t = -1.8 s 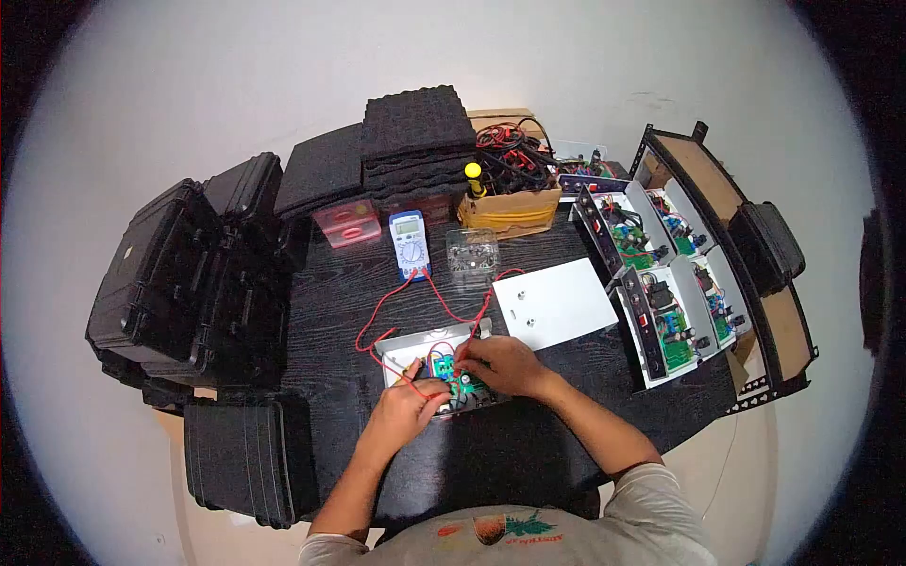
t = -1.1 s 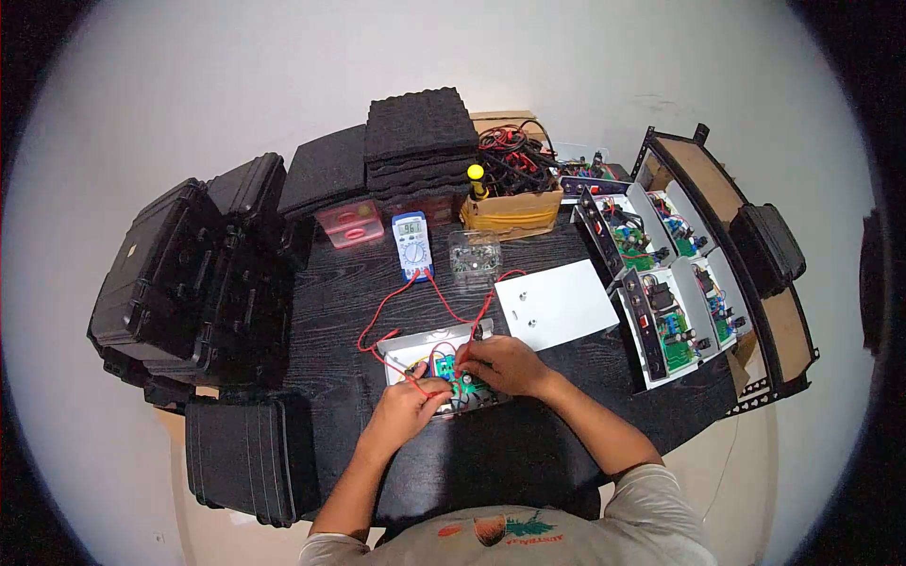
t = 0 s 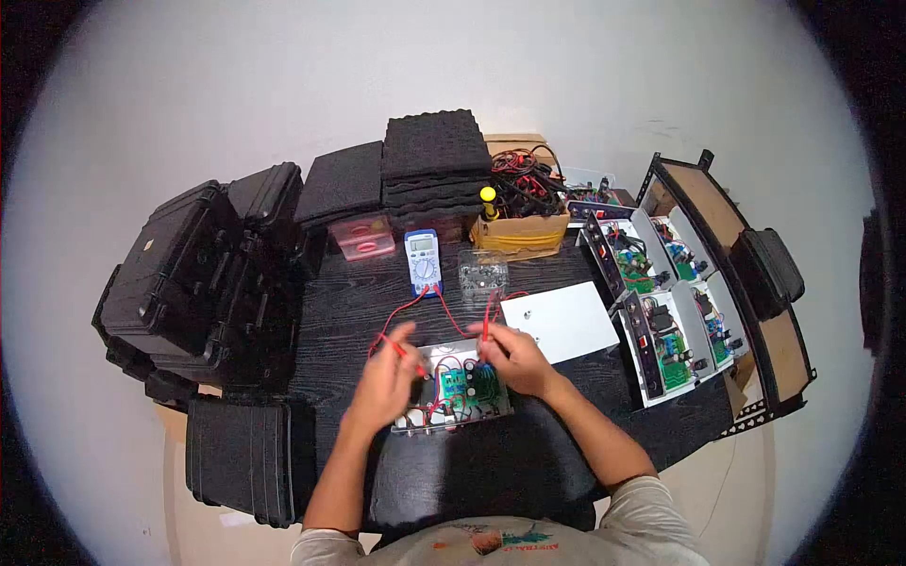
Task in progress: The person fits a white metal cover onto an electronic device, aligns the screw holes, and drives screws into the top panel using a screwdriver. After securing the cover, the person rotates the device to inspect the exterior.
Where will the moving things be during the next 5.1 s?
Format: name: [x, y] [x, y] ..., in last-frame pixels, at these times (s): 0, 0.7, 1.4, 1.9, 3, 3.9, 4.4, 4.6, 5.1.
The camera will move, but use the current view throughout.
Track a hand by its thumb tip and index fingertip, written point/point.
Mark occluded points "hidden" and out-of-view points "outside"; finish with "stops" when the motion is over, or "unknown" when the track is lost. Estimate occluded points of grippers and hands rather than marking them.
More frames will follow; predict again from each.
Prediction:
red multimeter probe: [402, 354] [379, 338] [377, 331] [383, 336] stops
red multimeter probe: [486, 327] [440, 307] [456, 330] stops
white metal cover: [561, 323] [561, 323] [549, 326] [531, 306] [452, 360] [459, 356] [459, 356] [460, 357] [461, 364]
left hand: [412, 354]/[410, 328] [372, 326]/[370, 324] [376, 332]/[380, 325] [417, 352]/[413, 348] [381, 364]/[384, 349] [403, 368]/[405, 342] [402, 369]/[406, 339] [403, 371]/[407, 341] [409, 377]/[409, 348]
right hand: [482, 344]/[472, 328] [445, 324]/[448, 319] [550, 381]/[523, 300] [547, 355]/[525, 270] [538, 336]/[514, 294] [520, 361]/[516, 331] [519, 362]/[516, 336] [518, 363]/[516, 337] [516, 375]/[513, 345]

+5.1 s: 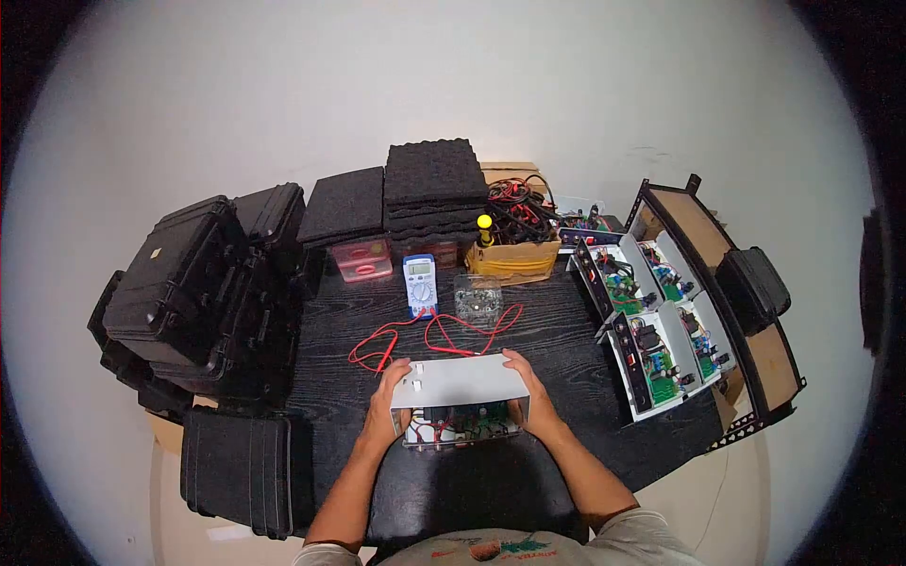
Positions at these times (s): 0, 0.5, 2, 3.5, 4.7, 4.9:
white metal cover: [459, 381] [459, 386] [461, 395] [466, 401] [454, 356] [456, 356]
electronic device chassis with circuit board: [460, 422] [460, 422] [460, 422] [471, 438] [471, 414] [471, 412]
left hand: [407, 394]/[408, 366] [413, 401]/[410, 369] [408, 446]/[402, 366] [431, 450]/[419, 361] [465, 424]/[430, 332] [465, 425]/[428, 332]
right hand: [509, 393]/[507, 363] [506, 402]/[507, 368] [526, 445]/[503, 372] [520, 447]/[503, 373] [482, 422]/[475, 381] [486, 421]/[479, 381]

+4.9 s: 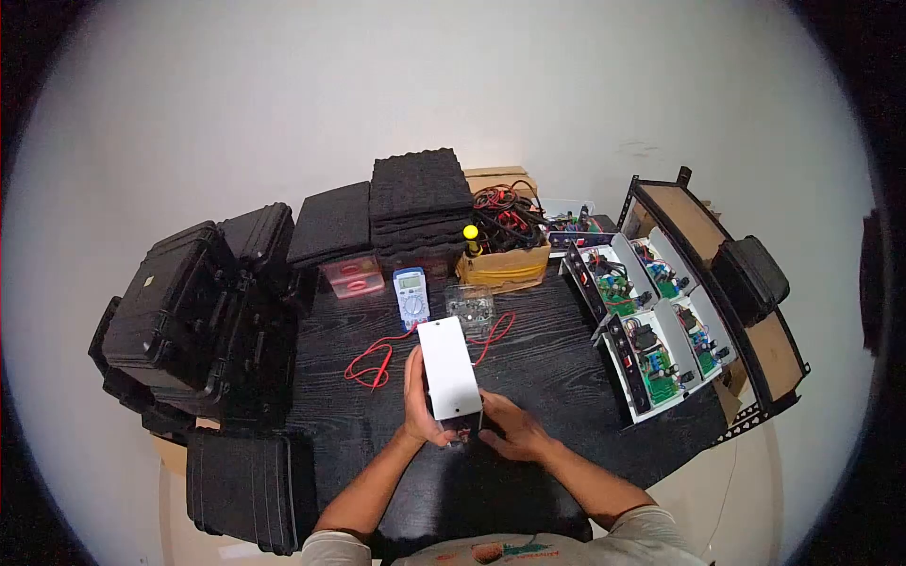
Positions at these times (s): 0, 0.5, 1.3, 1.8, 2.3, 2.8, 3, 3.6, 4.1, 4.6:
small black screw: hidden hidden hidden [473, 390] [458, 411] stops
left hand: [460, 437]/[420, 347] [460, 432]/[422, 345] [458, 443]/[482, 361] [472, 431]/[483, 381] [467, 430]/[483, 383] [466, 429]/[482, 380] [465, 427]/[481, 380] stops
right hand: [483, 431]/[473, 392] [465, 306]/[458, 302] [462, 308]/[459, 304] [482, 398]/[479, 387] [471, 418]/[466, 410] [461, 419]/[456, 408] [456, 416]/[453, 404] [460, 422]/[459, 409] [462, 421]/[465, 407] [460, 415]/[470, 404]

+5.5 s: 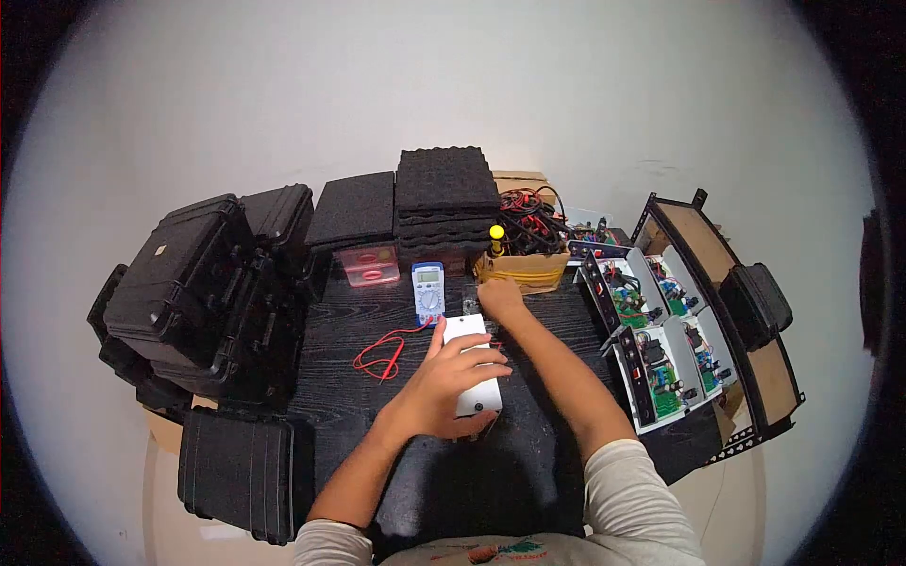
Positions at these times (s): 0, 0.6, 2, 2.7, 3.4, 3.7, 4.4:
right hand: [484, 295]/[484, 297] [489, 296]/[488, 294] [481, 296]/[482, 298] [466, 316]/[461, 309] [468, 322]/[460, 313] [465, 319]/[464, 308] [458, 319]/[465, 309]

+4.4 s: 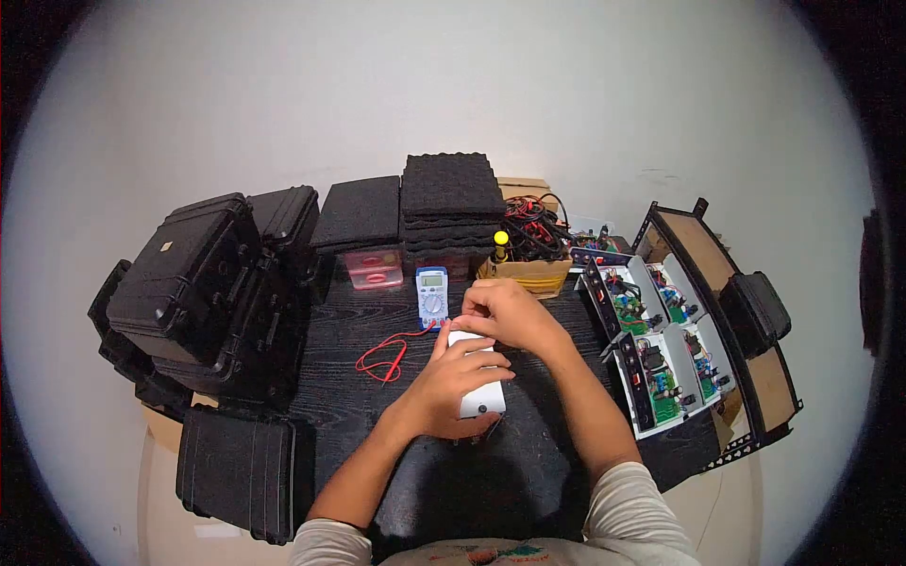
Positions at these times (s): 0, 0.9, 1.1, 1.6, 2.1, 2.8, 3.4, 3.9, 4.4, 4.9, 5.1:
yellow and black screwdriver: [501, 250] [501, 252] [518, 225] [517, 244] [505, 248] [501, 259] [487, 241] [487, 242] [484, 244] [485, 247] [475, 241]
right hand: [462, 322]/[470, 312] [498, 255]/[506, 235] [514, 228]/[522, 223] [520, 240]/[512, 210] [501, 249]/[496, 220] [490, 270]/[496, 238] [477, 245]/[476, 217] [464, 257]/[479, 228] [458, 265]/[471, 229] [456, 273]/[467, 247] [458, 268]/[462, 240]

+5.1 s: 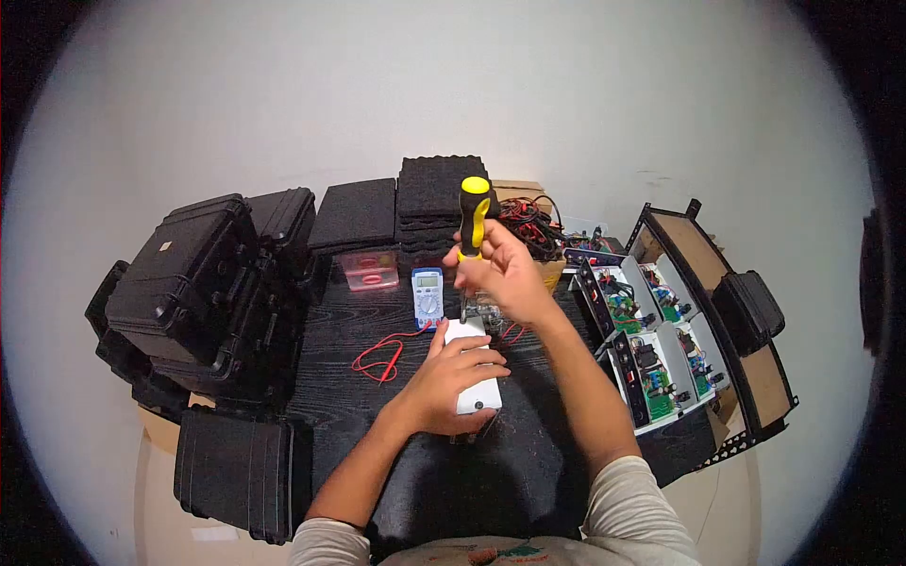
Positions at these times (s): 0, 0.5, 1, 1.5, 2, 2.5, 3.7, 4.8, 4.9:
yellow and black screwdriver: [471, 241] [481, 243] [475, 244] [474, 243] [477, 247] [481, 248] [483, 238] [522, 344] [513, 339]
right hand: [455, 266]/[459, 240] [465, 257]/[469, 231] [470, 256]/[464, 236] [472, 256]/[463, 230] [469, 266]/[466, 242] [466, 268]/[473, 239] [477, 246]/[474, 230] [505, 370]/[508, 326] [509, 363]/[496, 324]

